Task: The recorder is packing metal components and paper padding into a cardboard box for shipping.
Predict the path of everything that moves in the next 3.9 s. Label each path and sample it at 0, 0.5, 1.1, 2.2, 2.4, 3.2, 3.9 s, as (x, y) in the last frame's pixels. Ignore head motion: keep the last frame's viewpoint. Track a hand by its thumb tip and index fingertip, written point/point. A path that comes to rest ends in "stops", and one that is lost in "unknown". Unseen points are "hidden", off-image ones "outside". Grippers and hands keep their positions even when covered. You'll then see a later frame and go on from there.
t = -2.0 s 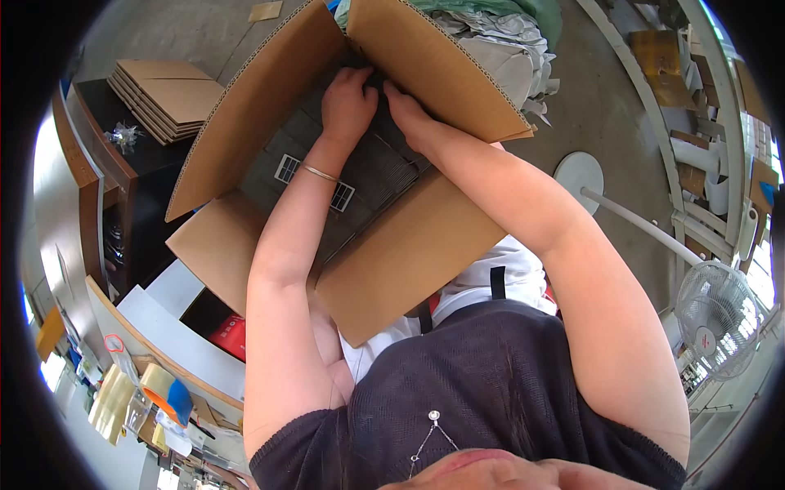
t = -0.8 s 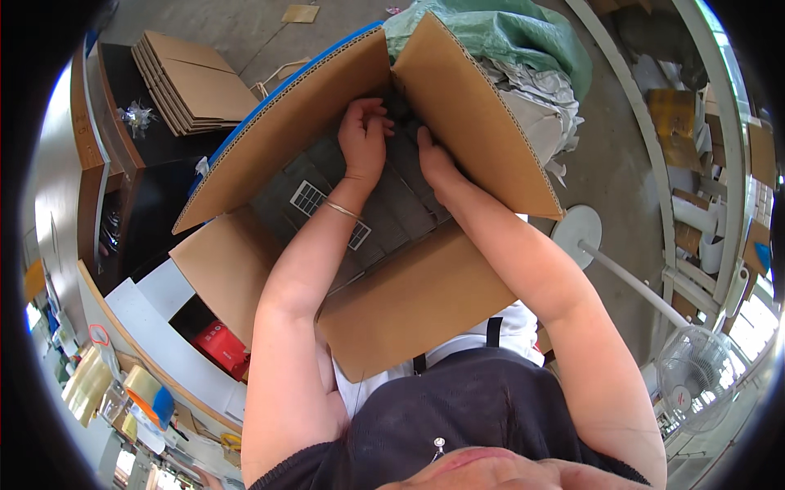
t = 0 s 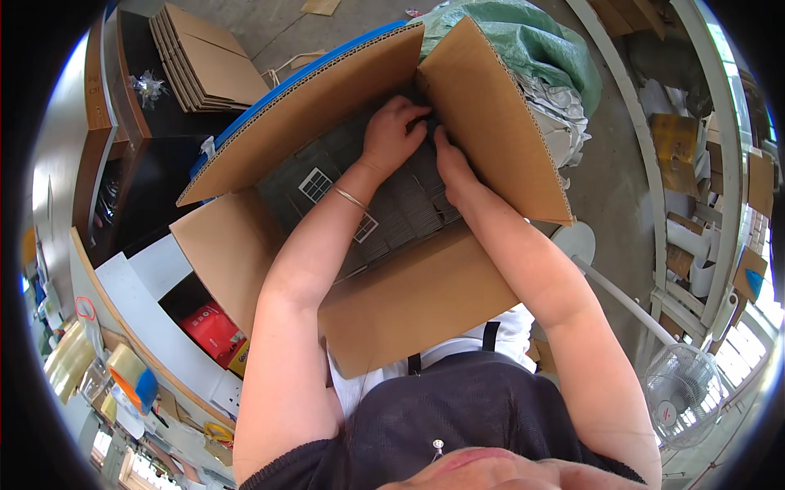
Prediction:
left hand: (420, 123)/(426, 112) (426, 114)/(423, 110) (432, 109)/(424, 104) (406, 122)/(403, 111) (341, 155)/(325, 141) (340, 169)/(308, 150) (335, 168)/(306, 148)

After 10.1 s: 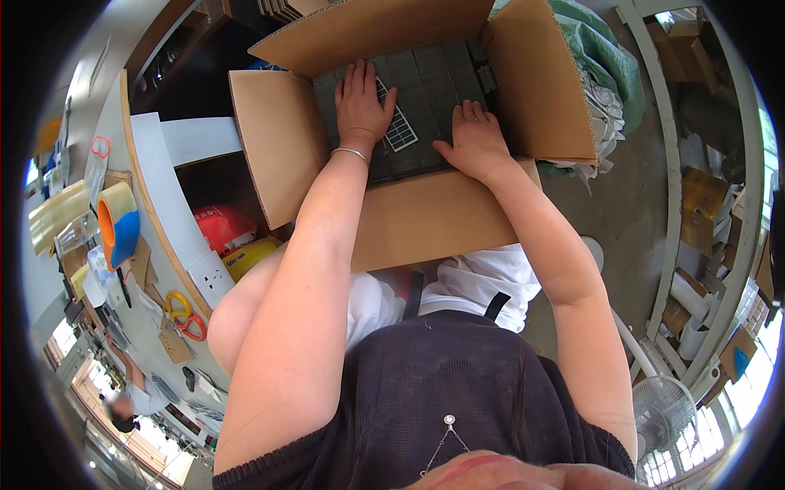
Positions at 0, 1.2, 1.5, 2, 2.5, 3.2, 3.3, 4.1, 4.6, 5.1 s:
cardboard piece marked 90: (174, 345) (174, 345) (174, 345) (174, 345) (175, 340) (177, 332) (175, 334) (194, 353) stops

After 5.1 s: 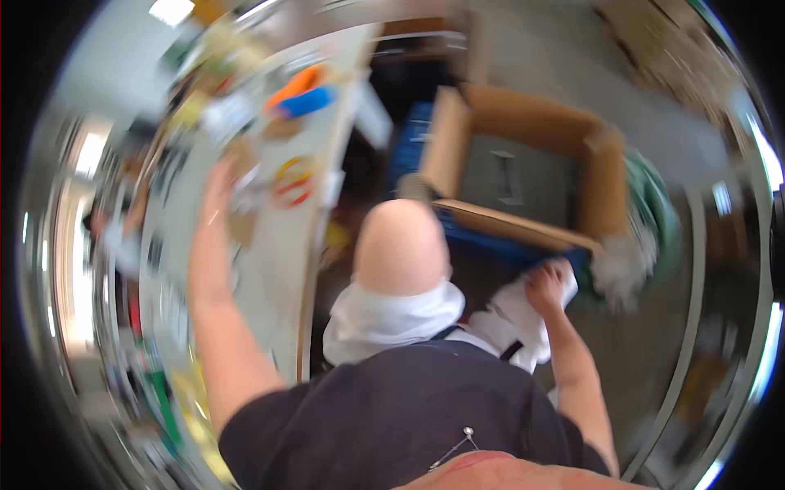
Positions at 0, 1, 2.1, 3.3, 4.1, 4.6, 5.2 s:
red and yellow scissors: (291, 183) (291, 183) (291, 183) (291, 183) (291, 203) (278, 245) (275, 244)
long cardboard strip: hidden (591, 182) (600, 143) (252, 236) (209, 274) (221, 264) (229, 264)
left hand: (235, 157)/(241, 154) (339, 170)/(340, 174) (331, 251)/(331, 229) (276, 263)/(281, 246) (220, 275)/(230, 269) (230, 260)/(241, 258) (238, 253)/(249, 252)
right hand: (531, 284)/(533, 278) (534, 268)/(534, 264) (592, 175)/(590, 174) (337, 264)/(334, 268) (288, 211)/(290, 184) (283, 264)/(277, 230) (276, 259)/(281, 227)

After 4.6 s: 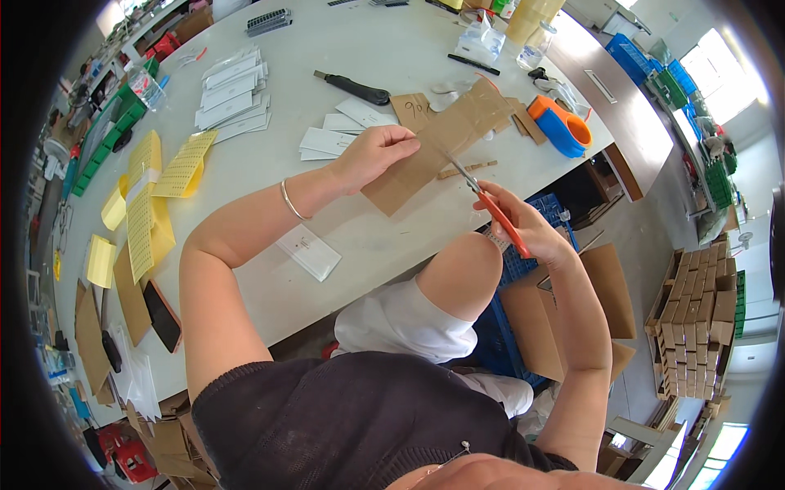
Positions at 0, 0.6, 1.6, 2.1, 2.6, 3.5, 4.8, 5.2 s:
red and yellow scissors: (489, 205) (500, 207) (499, 213) (495, 216) (505, 210) (506, 201) (508, 214) (504, 217)
long cardboard strip: (432, 147) (447, 162) (445, 182) (378, 190) (363, 110) (457, 103) (497, 120) (496, 123)
left hand: (415, 143)/(418, 153) (436, 153)/(438, 163) (445, 170)/(437, 181) (401, 174)/(392, 178) (381, 104)/(384, 106) (446, 79)/(447, 81) (473, 96)/(470, 98) (472, 99)/(469, 101)
right hand: (488, 227)/(480, 183) (511, 229)/(489, 190) (503, 218)/(484, 199) (483, 222)/(491, 204) (495, 218)/(500, 196) (497, 216)/(499, 184) (501, 228)/(498, 195) (492, 229)/(495, 203)

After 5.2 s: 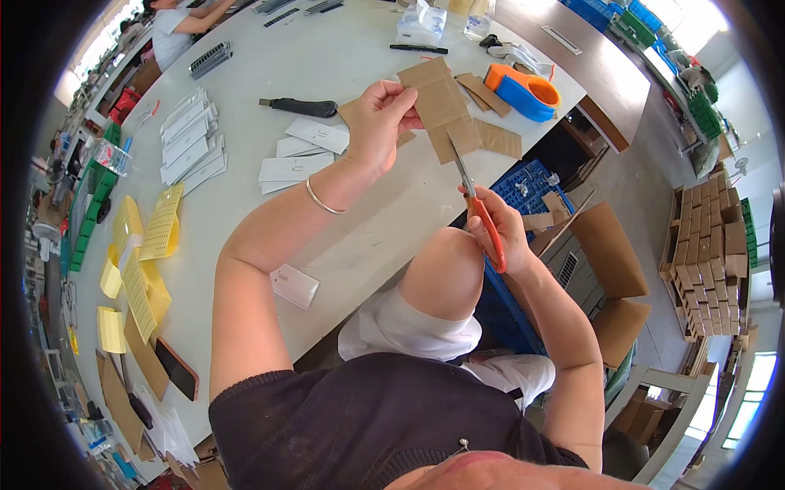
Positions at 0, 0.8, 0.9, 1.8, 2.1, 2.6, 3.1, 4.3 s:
red and yellow scissors: (475, 205) (476, 201) (477, 201) (469, 193) (469, 190) (471, 188) (458, 148) (572, 211)
long cardboard strip: (439, 109) (448, 124) (449, 124) (450, 145) (451, 144) (446, 155) (408, 145) hidden
left hand: (411, 89)/(409, 92) (422, 105)/(419, 109) (422, 104)/(419, 109) (421, 117)/(419, 122) (423, 116)/(421, 121) (431, 131)/(429, 137) (398, 119)/(399, 123) (551, 357)/(574, 346)
right hand: (464, 220)/(464, 191) (470, 213)/(462, 188) (471, 213)/(463, 188) (457, 198)/(474, 182) (458, 203)/(470, 169) (457, 183)/(453, 178) (435, 138)/(442, 146) (608, 319)/(607, 318)

